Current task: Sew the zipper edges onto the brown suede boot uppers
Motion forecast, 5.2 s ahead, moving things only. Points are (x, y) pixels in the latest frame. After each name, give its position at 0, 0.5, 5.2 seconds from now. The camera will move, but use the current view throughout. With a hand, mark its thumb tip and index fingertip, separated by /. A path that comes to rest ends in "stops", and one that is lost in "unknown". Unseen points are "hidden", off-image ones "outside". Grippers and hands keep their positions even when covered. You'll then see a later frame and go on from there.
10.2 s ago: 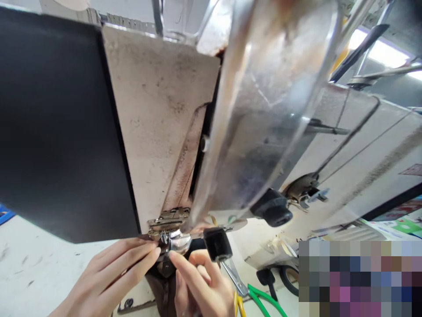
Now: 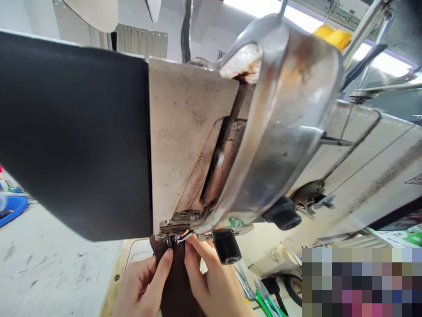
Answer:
brown suede boot upper: (177, 286) (167, 281) hidden
left hand: (172, 251)/(157, 290) (165, 248)/(158, 266) unknown
right hand: (194, 251)/(186, 257) (191, 262)/(179, 245) unknown

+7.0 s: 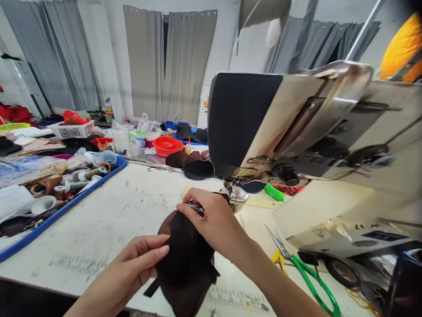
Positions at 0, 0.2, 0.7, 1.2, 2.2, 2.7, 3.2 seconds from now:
brown suede boot upper: (186, 260) (181, 253) (176, 242) (179, 240) (176, 241) stops
small teal thread snips: (196, 209) (181, 213) (180, 225) (180, 220) (180, 226) (178, 229) (175, 230)
right hand: (179, 204)/(183, 209) (169, 215)/(170, 201) (179, 227)/(173, 216) (180, 224)/(174, 214) (183, 227)/(175, 220) (182, 230)/(175, 223) (179, 235)/(171, 223)

